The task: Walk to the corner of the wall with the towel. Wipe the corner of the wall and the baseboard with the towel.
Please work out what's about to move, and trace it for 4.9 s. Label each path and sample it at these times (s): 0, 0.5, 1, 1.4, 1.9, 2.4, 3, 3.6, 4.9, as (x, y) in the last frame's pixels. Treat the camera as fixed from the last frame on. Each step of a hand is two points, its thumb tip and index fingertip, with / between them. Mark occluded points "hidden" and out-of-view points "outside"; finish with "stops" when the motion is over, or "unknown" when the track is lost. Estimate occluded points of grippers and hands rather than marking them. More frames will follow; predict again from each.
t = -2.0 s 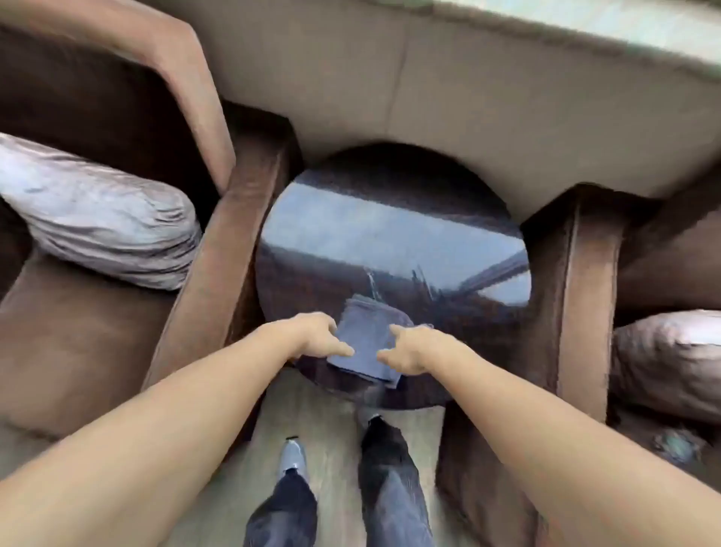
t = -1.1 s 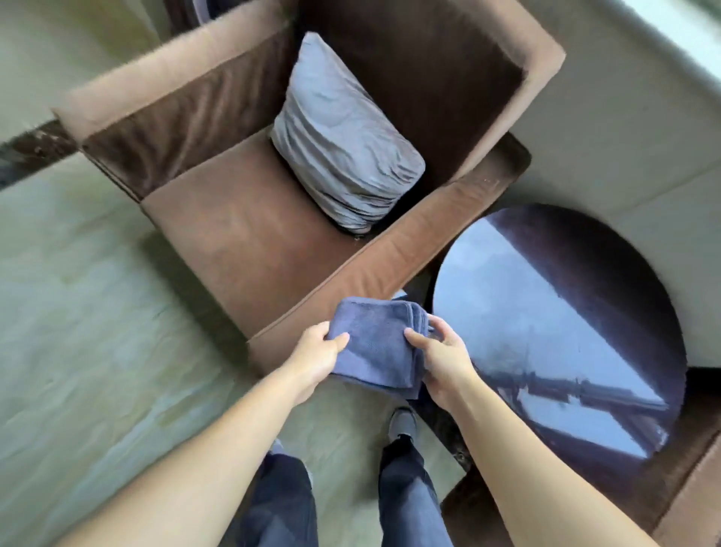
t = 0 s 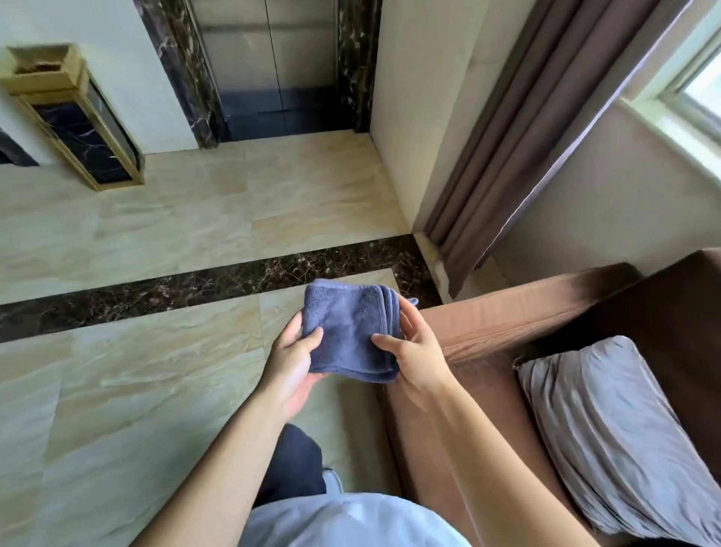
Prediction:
folded blue towel: (351, 330) (386, 170) (399, 180) (387, 217) (384, 200) (378, 175) (372, 167) (373, 167) (341, 128)
left hand: (326, 331)/(334, 309) (367, 170)/(370, 158) (388, 183)/(387, 181) (385, 222)/(383, 222) (358, 194)/(353, 188) (357, 186)/(352, 181) (357, 187)/(352, 181) (349, 158)/(347, 160) (331, 130)/(329, 131)
right hand: (372, 343)/(379, 297) (401, 180)/(403, 158) (410, 180)/(406, 168) (392, 221)/(394, 211) (372, 204)/(376, 197) (365, 180)/(369, 173) (369, 171)/(362, 166) (364, 170)/(362, 166) (333, 135)/(330, 129)

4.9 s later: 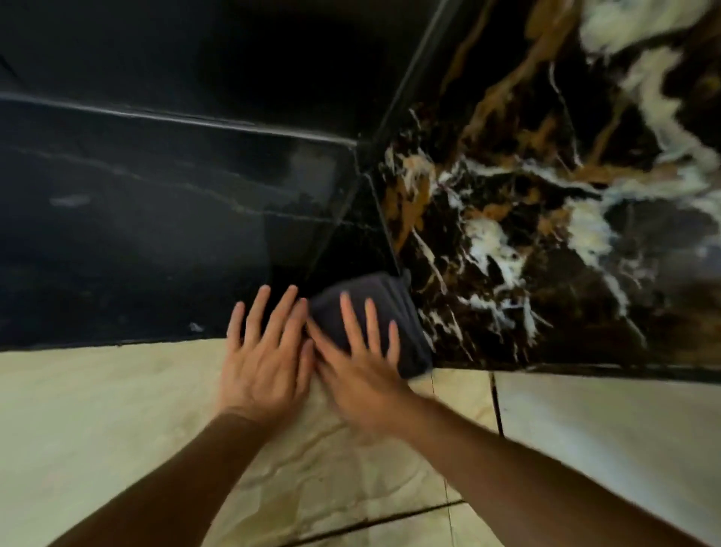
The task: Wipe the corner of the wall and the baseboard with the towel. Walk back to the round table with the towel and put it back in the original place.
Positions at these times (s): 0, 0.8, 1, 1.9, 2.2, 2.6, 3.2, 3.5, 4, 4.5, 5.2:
folded blue towel: (366, 327) (345, 228) (324, 180) (385, 401) (375, 430) (373, 437) hidden hidden hidden hidden hidden
left hand: (309, 345)/(300, 311) (304, 343)/(292, 324) (300, 342)/(291, 321) (287, 348)/(285, 320) (298, 342)/(286, 320) (340, 456)/(328, 423) unknown
right hand: (314, 360)/(306, 312) (298, 237)/(294, 200) (279, 189)/(273, 161) (344, 437)/(330, 387) (336, 445)/(314, 399) (390, 442)/(414, 397) unknown

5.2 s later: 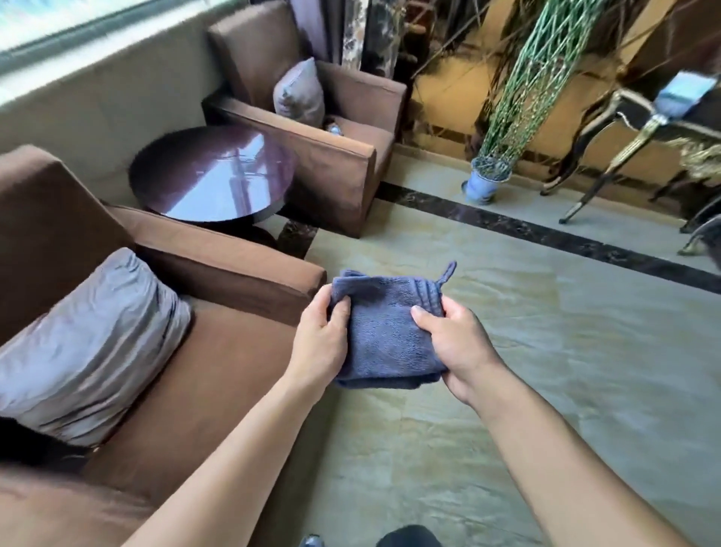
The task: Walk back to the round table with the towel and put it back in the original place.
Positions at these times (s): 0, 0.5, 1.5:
folded blue towel: (386, 329) (400, 136) (248, 166)
left hand: (348, 298)/(360, 295) (375, 122)/(380, 122) (241, 175)/(235, 174)
right hand: (410, 310)/(402, 303) (411, 126)/(407, 117) (257, 160)/(249, 160)

